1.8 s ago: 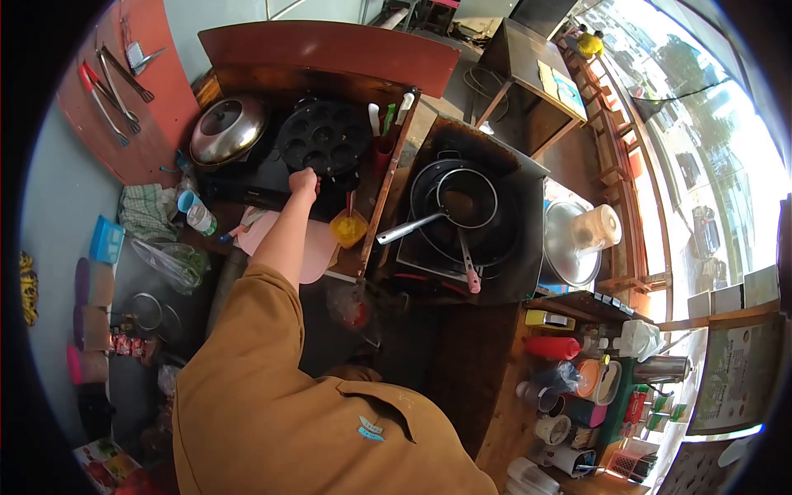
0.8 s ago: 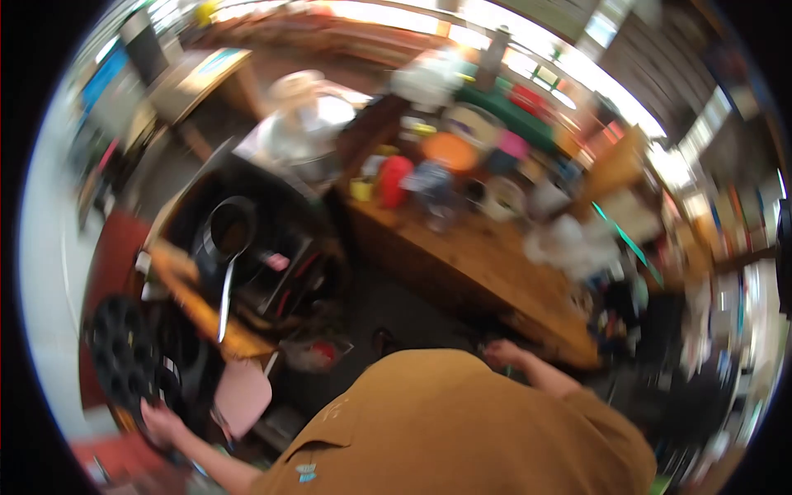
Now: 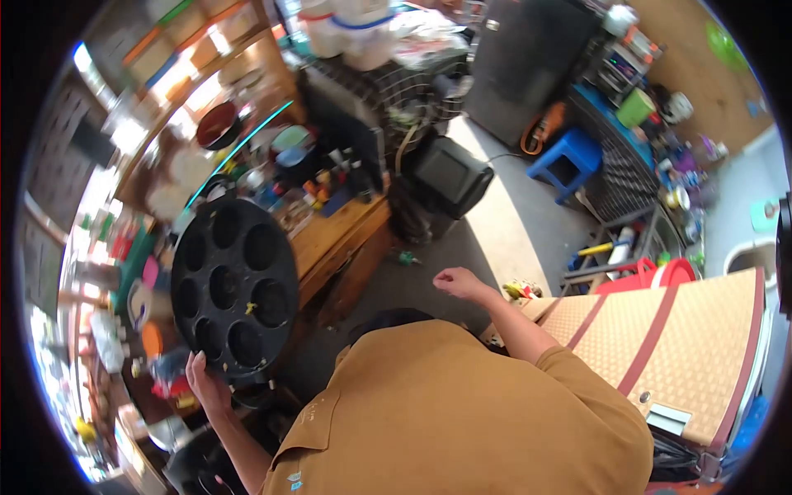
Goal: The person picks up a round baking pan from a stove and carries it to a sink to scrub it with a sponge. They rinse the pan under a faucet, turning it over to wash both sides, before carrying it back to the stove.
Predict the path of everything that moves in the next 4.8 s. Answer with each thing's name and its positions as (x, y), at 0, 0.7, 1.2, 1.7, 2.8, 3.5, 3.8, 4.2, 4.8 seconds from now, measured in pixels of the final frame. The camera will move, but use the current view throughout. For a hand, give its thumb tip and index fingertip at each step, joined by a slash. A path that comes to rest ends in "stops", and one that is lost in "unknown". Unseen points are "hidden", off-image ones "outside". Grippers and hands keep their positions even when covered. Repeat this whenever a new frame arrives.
black round multi-cup baking pan: (228, 287) (539, 140) (607, 134) (663, 154) (668, 253) (665, 247) (668, 246) (671, 254) (669, 255)
small yellowish sponge: hidden hidden hidden hidden hidden hidden (681, 245) (700, 246) (692, 252)
left hand: (197, 358)/(199, 346) (489, 128)/(494, 130) (581, 117)/(582, 119) (647, 130)/(648, 135) (684, 209)/(682, 207) (683, 202)/(684, 207) (679, 240)/(682, 245) (701, 250)/(697, 247) (699, 264)/(693, 258)
right hand: (436, 284)/(439, 283) (556, 210)/(545, 211) (645, 211)/(640, 208) (662, 216)/(655, 213) (666, 261)/(665, 259) (664, 254)/(663, 252) (668, 255)/(666, 252) (669, 261)/(665, 260) (664, 265)/(661, 261)

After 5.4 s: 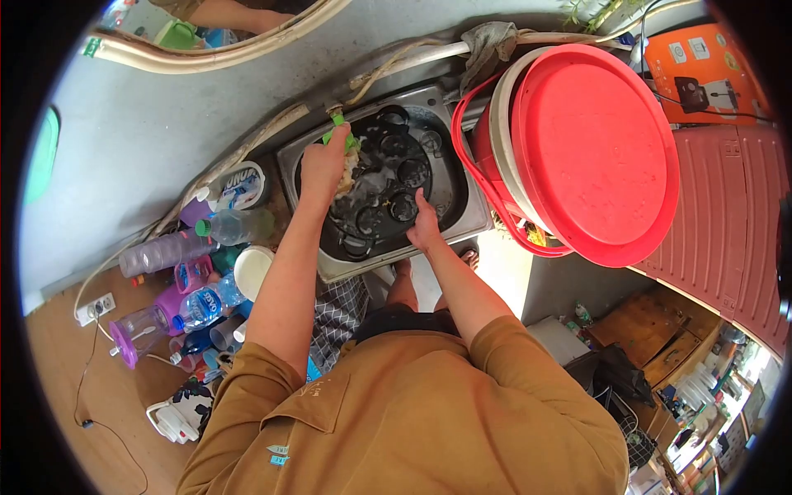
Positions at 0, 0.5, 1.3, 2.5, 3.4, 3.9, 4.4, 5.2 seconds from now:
black round multi-cup baking pan: (372, 186) (372, 207) (377, 208) (381, 192) (381, 188) (372, 196) (378, 199) (384, 192)
small yellowish sponge: (349, 171) (341, 209) (415, 189) (408, 207) (267, 250) (325, 216) (379, 189) (389, 189)
left hand: (346, 127)/(342, 157) (347, 197)/(336, 190) (407, 191)/(405, 186) (395, 215)/(402, 210) (267, 265)/(268, 252) (271, 267)/(271, 258) (369, 204)/(369, 193) (382, 201)/(389, 193)
right hand: (421, 189)/(403, 189) (418, 203)/(404, 205) (425, 195)/(407, 201) (430, 177)/(408, 184) (408, 171)/(404, 171) (397, 179)/(398, 190) (417, 185)/(403, 191) (427, 183)/(415, 190)

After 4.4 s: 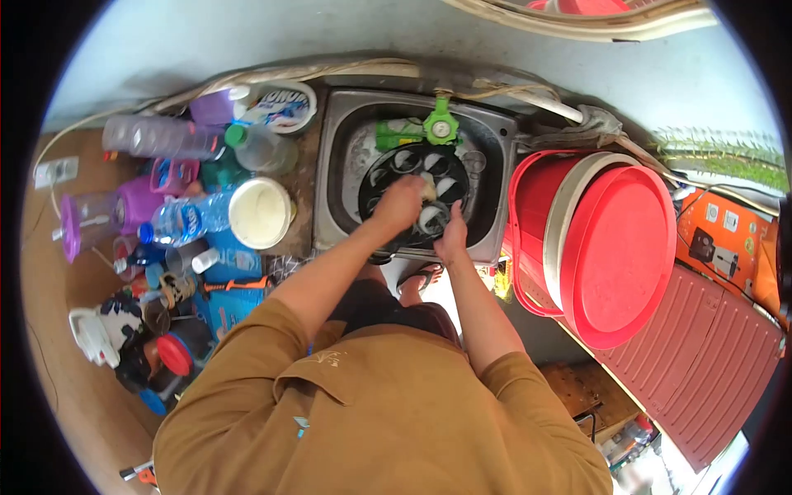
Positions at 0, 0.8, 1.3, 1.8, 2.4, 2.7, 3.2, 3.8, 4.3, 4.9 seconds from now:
small yellowish sponge: (427, 187) (427, 188) (434, 183) (441, 179) (432, 151) (460, 164) (474, 211) (452, 185) (436, 160) (282, 205)
left hand: (411, 196)/(416, 185) (415, 196)/(425, 191) (415, 198)/(413, 195) (438, 179)/(433, 176) (429, 159)/(439, 154) (452, 175)/(460, 172) (465, 218)/(464, 212) (438, 182)/(441, 176) (431, 165)/(429, 161) (286, 207)/(284, 196)
right hand: (457, 200)/(438, 197) (465, 201)/(448, 201) (466, 204)/(450, 203) (476, 209)/(458, 209) (474, 213)/(452, 208) (475, 214)/(456, 212) (477, 218)/(456, 207) (476, 215)/(461, 209) (475, 215)/(462, 213) (477, 212)/(461, 205)

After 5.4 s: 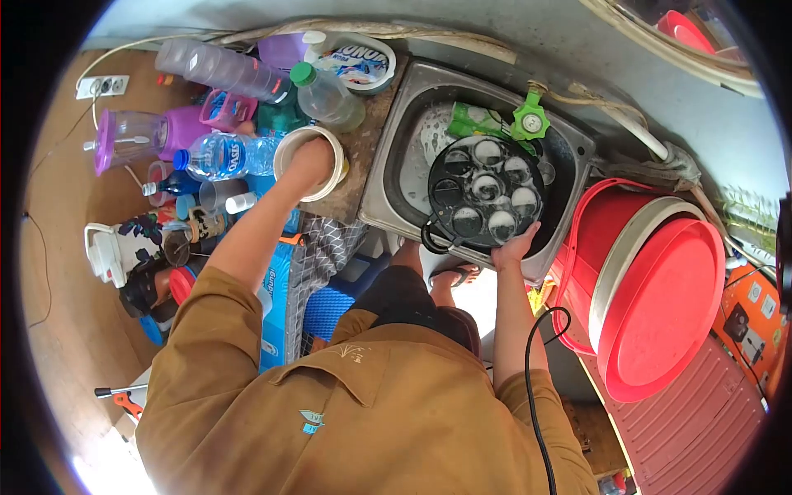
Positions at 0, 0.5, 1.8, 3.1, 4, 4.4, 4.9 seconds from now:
small yellowish sponge: (401, 164) (450, 169) (493, 243) (455, 203) (445, 182) (451, 211) (469, 230)
left hand: (321, 162)/(323, 155) (442, 171)/(449, 156) (483, 240)/(488, 238) (447, 202)/(458, 204) (437, 173)/(437, 172) (456, 212)/(446, 212) (469, 226)/(458, 228)

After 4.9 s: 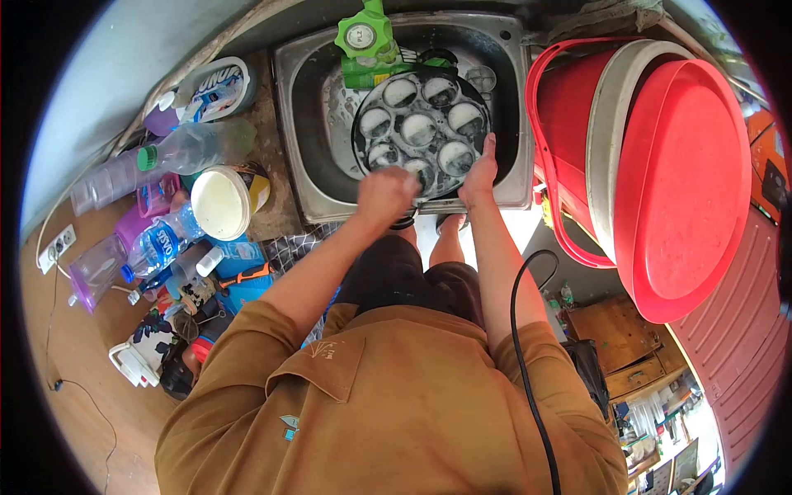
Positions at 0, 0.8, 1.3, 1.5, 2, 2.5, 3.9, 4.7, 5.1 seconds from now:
black round multi-cup baking pan: (418, 131) (421, 135) (427, 146) (430, 155) (428, 164) (421, 146) (422, 136) (415, 126) (423, 128)
small yellowish sponge: (413, 182) (463, 78) (460, 59) (458, 52) (432, 46) (484, 79) (445, 140) (454, 134) (401, 117)
left hand: (410, 177)/(400, 185) (457, 75)/(453, 75) (457, 45)/(446, 42) (455, 55)/(445, 51) (442, 50)/(427, 52) (496, 91)/(489, 84) (436, 138)/(441, 123) (458, 145)/(452, 137) (406, 129)/(413, 108)
right hand: (492, 138)/(481, 136) (482, 136)/(465, 141) (495, 146)/(484, 143) (501, 155)/(492, 150) (511, 155)/(485, 150) (506, 143)/(478, 135) (499, 124)/(475, 118) (490, 119)/(478, 112) (495, 119)/(486, 112)

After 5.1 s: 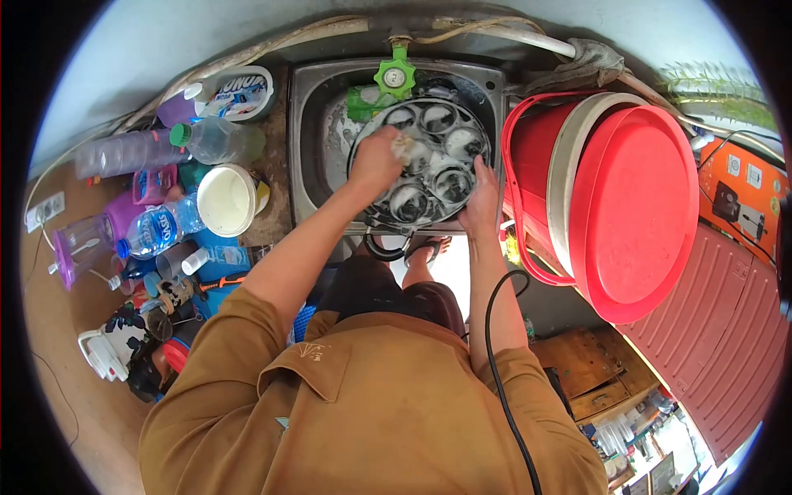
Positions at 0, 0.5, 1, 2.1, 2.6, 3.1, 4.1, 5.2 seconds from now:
black round multi-cup baking pan: (417, 158) (415, 155) (415, 157) (412, 158) (413, 157) (404, 172) (405, 159) (408, 154)
small yellowish sponge: (402, 147) (417, 153) (413, 204) (387, 208) (383, 216) (366, 137) hidden (376, 150)
left hand: (405, 157)/(412, 141) (409, 164)/(418, 156) (409, 202)/(417, 187) (381, 216)/(389, 206) (377, 222)/(385, 213) (354, 145)/(365, 131) (344, 130)/(352, 130) (359, 174)/(367, 153)
right hand: (477, 156)/(469, 150) (470, 158)/(465, 148) (477, 153)/(463, 147) (482, 154)/(473, 151) (480, 155)/(475, 153) (475, 159)/(460, 153) (473, 172)/(463, 165) (470, 117)/(446, 123)

